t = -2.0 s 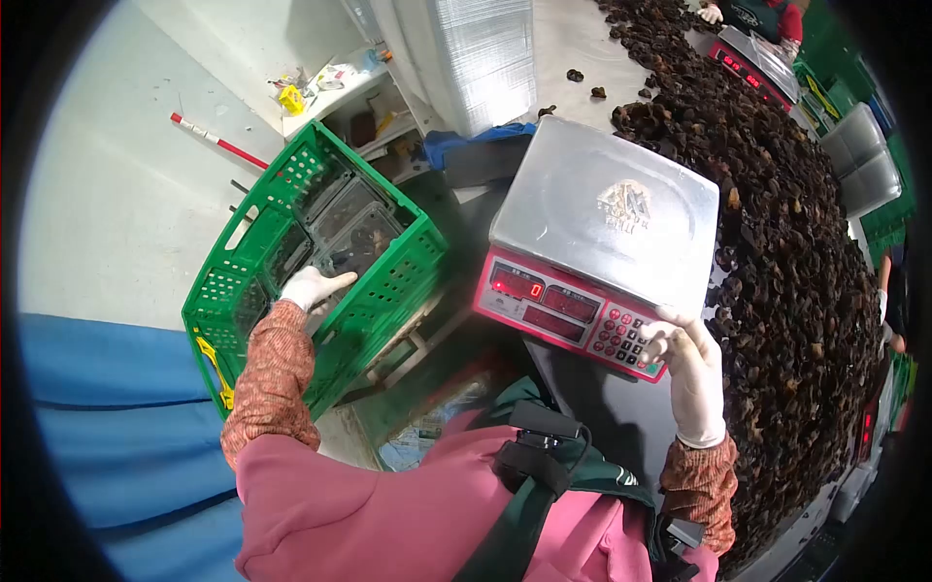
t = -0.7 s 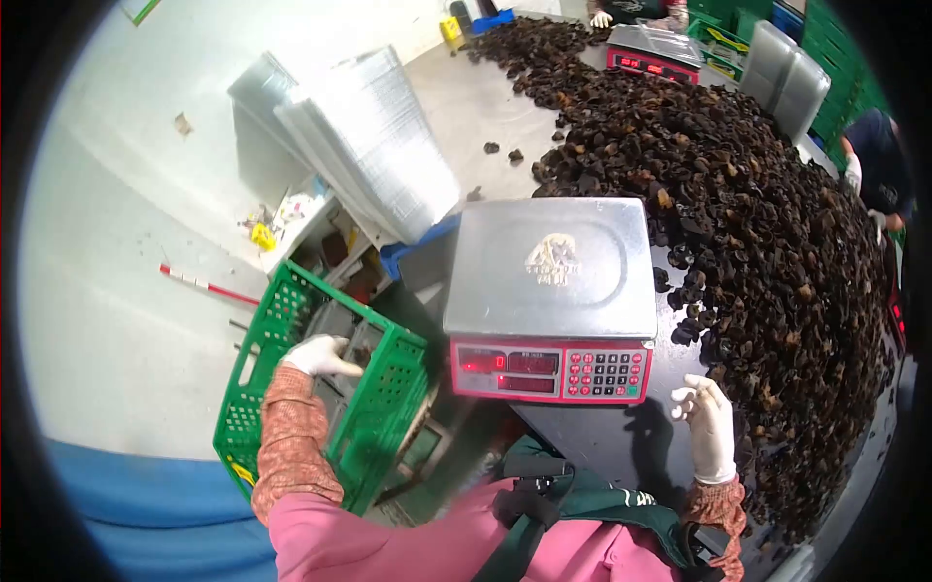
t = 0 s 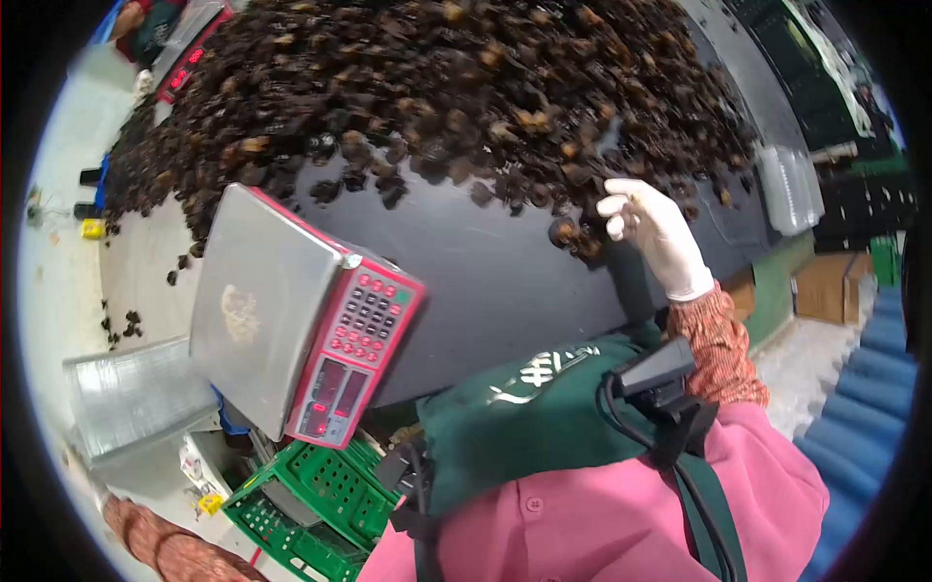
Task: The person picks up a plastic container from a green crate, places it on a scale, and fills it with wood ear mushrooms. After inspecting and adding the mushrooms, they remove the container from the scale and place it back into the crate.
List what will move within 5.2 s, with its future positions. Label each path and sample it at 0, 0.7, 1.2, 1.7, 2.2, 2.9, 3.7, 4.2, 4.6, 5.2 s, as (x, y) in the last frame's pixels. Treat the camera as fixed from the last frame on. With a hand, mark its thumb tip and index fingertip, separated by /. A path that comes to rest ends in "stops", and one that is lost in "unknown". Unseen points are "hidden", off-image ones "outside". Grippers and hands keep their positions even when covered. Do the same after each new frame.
clear plastic clamshell container: (109, 425) (247, 292) stops
handful of wood ear mushrooms: hidden hidden hidden (542, 267) (569, 249) (579, 300) (538, 316) (525, 333) (530, 351) (507, 328)
left hand: (67, 430)/(65, 429) (353, 324)/(345, 291) (406, 184)/(398, 168) (518, 249)/(544, 256) (571, 250)/(579, 249) (567, 263)/(592, 260) (528, 264)/(557, 265) (503, 271)/(546, 288) (550, 314)/(566, 308) (499, 286)/(520, 283)
right hand: (636, 194)/(610, 186) (611, 258)/(608, 243) (645, 252)/(642, 237) (605, 258)/(613, 234) (621, 295)/(620, 262) (626, 252)/(620, 224) (571, 225)/(574, 222) (553, 284)/(543, 275) (523, 237)/(522, 231) (554, 319)/(547, 298)

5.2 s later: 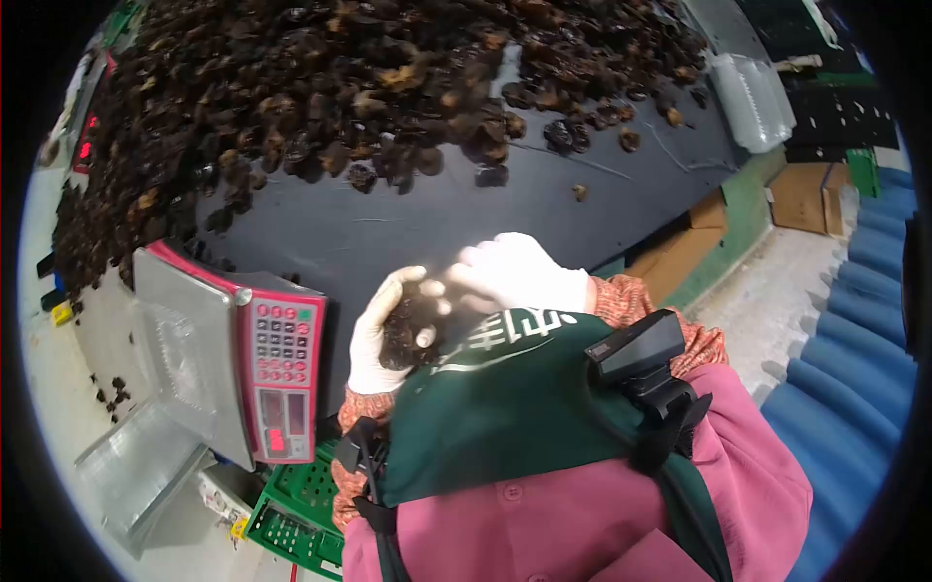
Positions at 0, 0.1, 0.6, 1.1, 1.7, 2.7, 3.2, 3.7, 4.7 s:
handful of wood ear mushrooms: (409, 329) (403, 330) (329, 353) (195, 358) (193, 379) stops
handful of wood ear mushrooms: hidden hidden hidden hidden hidden hidden (425, 282) (455, 265) (419, 261)
left hand: (390, 283)/(417, 273) (382, 288)/(412, 277) (282, 295)/(314, 281) (185, 363)/(182, 356) (408, 248)/(341, 206) (399, 269)/(370, 229) (393, 253)/(434, 244) (430, 252)/(448, 240) (433, 255)/(422, 237)
right hand: (473, 299)/(458, 277) (462, 279)/(454, 258) (457, 250)/(432, 214) (474, 233)/(459, 201) (444, 234)/(408, 199) (534, 185)/(534, 165) (470, 142)/(485, 135) (470, 233)/(466, 232) (444, 270)/(448, 232)

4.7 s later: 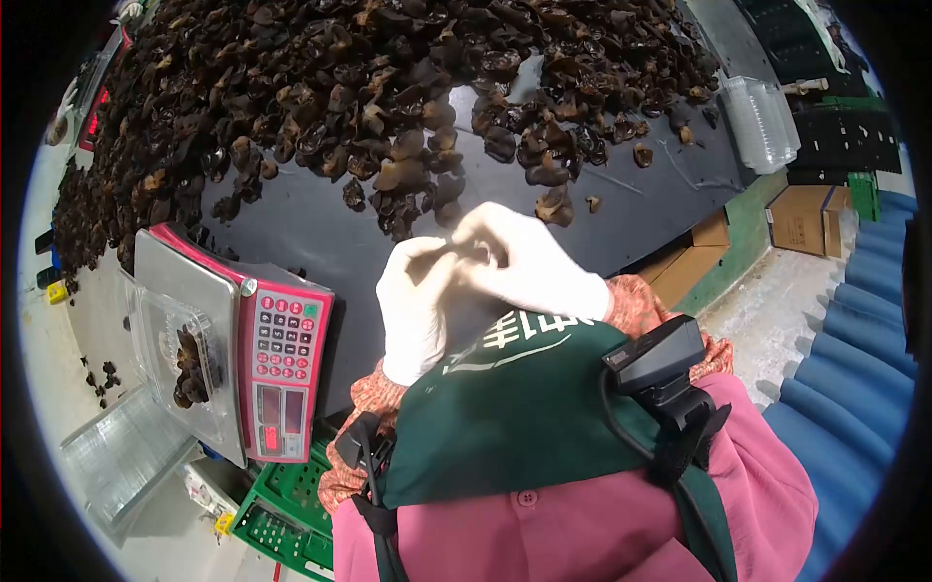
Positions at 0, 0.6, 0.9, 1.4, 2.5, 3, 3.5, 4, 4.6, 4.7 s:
handful of wood ear mushrooms: (434, 262) (445, 264) (451, 275) (469, 279) (456, 311) (473, 301) (486, 283) (460, 297) (473, 286) (468, 293)
left hand: (449, 257)/(438, 239) (446, 262)/(450, 246) (453, 264)/(458, 256) (453, 264)/(462, 255) (446, 280)/(472, 253) (472, 280)/(495, 247) (470, 274)/(489, 256) (453, 272)/(474, 265) (455, 281)/(477, 243) (407, 265)/(471, 246)
right hand: (460, 273)/(465, 234) (479, 257)/(471, 248) (477, 275)/(468, 259) (493, 274)/(480, 260) (574, 217)/(567, 208) (559, 225)/(554, 246) (561, 189)/(568, 172) (500, 237)/(502, 211) (490, 245)/(475, 216) (470, 285)/(449, 245)

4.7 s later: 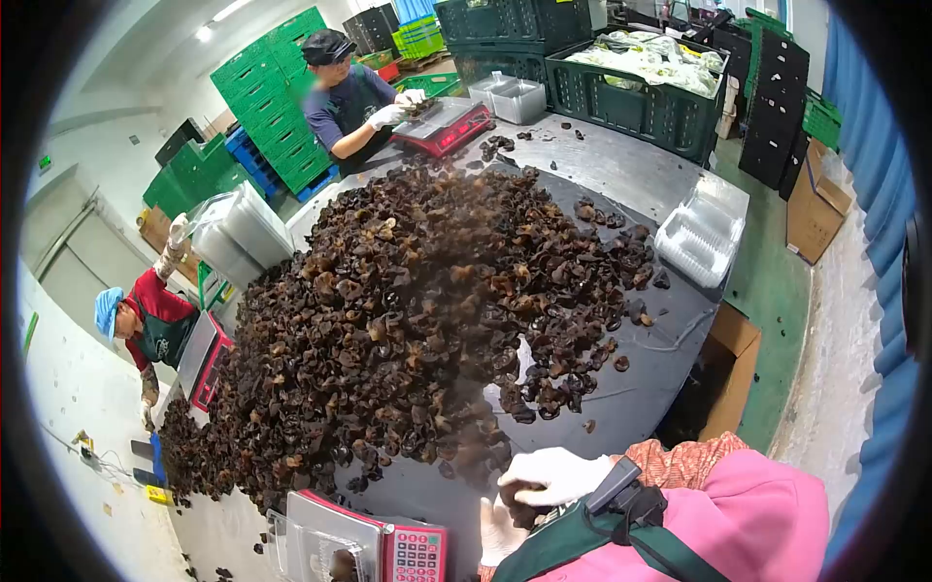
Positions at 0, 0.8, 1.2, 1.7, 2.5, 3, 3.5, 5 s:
handful of wood ear mushrooms: (524, 503) (514, 523) (516, 522) (382, 561) (336, 547) hidden hidden hidden
handful of wood ear mushrooms: hidden hidden hidden hidden hidden hidden (470, 501) (486, 482)
left hand: (482, 498)/(522, 478) (497, 507)/(512, 490) (479, 503)/(498, 490) (358, 564)/(351, 545) (361, 571)/(359, 551) (478, 477)/(452, 462) (475, 490)/(473, 483) (498, 473)/(493, 474)
right hand: (519, 499)/(502, 482) (510, 464)/(502, 455) (511, 511)/(496, 503) (512, 484)/(493, 474) (495, 472)/(480, 465) (520, 442)/(520, 444) (526, 436)/(518, 446) (548, 449)/(540, 433)

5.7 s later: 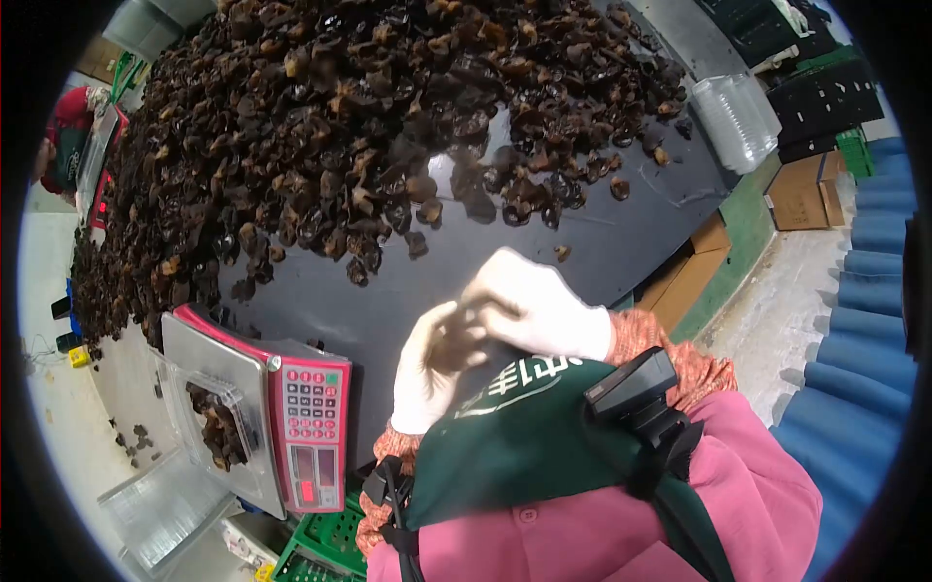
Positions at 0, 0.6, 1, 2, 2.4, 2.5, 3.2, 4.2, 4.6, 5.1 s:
handful of wood ear mushrooms: (451, 346) (473, 361) (485, 369) (446, 377) (435, 388) (362, 403) (208, 428) hidden hidden hidden
left hand: (425, 318)/(452, 307) (448, 319)/(498, 318) (476, 345)/(496, 337) (407, 337)/(458, 325) (417, 355)/(441, 350) (331, 371)/(355, 357) (195, 448)/(176, 434) (343, 333)/(388, 303) (377, 342)/(404, 330) (386, 345)/(414, 337)
right hand: (488, 313)/(470, 295) (495, 332)/(488, 317) (450, 245)/(441, 222) (455, 366)/(426, 343) (472, 292)/(453, 279) (470, 292)/(451, 279) (396, 305)/(387, 286) (398, 323)/(395, 307) (379, 253)/(377, 245) (365, 246)/(366, 237)

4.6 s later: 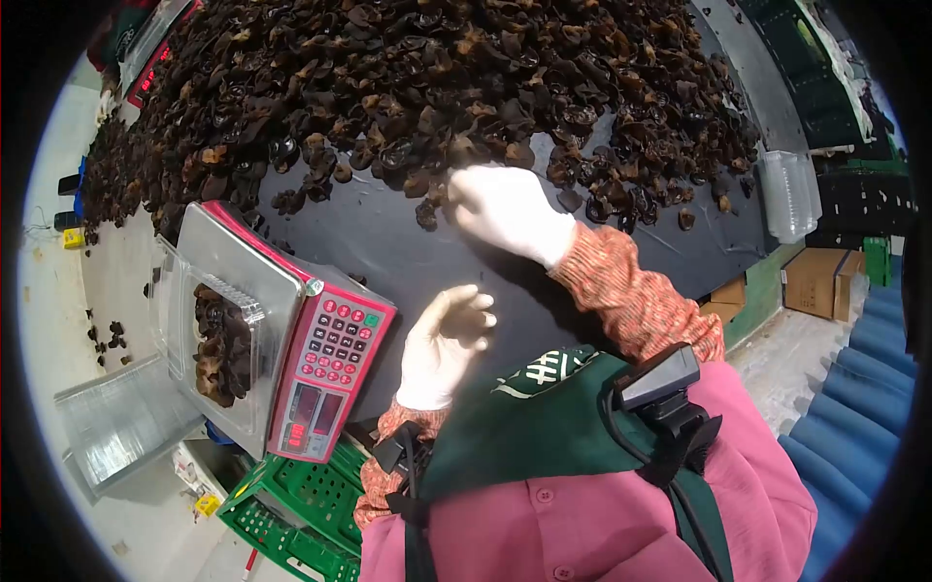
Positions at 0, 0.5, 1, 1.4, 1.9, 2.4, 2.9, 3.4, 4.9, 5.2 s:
handful of wood ear mushrooms: (462, 323) (461, 340) (444, 304) (458, 317) (454, 348) (450, 375) (454, 374) (450, 365) (217, 337) hidden
left hand: (435, 295)/(467, 290) (446, 300)/(476, 300) (396, 288)/(449, 266) (407, 284)/(458, 266) (504, 365)/(462, 299) (421, 335)/(464, 331) (415, 340)/(461, 329) (418, 338)/(459, 338) (177, 416)/(167, 398) (187, 437)/(178, 419)
right hand: (462, 205)/(461, 197) (450, 193)/(455, 185) (425, 190)/(428, 175) (471, 305)/(467, 295) (425, 264)/(408, 240) (487, 334)/(474, 315) (506, 350)/(501, 339) (437, 230)/(434, 212) (546, 303)/(525, 297) (596, 310)/(587, 299)

